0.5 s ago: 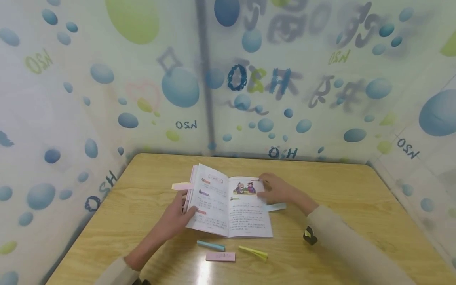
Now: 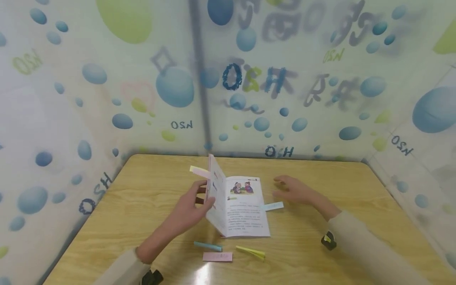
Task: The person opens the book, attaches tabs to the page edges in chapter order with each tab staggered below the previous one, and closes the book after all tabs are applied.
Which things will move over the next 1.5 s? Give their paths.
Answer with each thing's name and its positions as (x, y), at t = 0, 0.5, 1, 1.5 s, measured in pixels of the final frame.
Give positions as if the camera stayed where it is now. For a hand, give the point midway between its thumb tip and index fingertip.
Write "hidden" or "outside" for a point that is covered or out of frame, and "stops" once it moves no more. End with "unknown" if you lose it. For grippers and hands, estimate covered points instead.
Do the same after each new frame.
pink book with paper tabs: (234, 204) (246, 203) stops
left hand: (209, 190) (246, 204) (247, 215) (250, 214)
right hand: (270, 186) (287, 189) (287, 197) (280, 207)

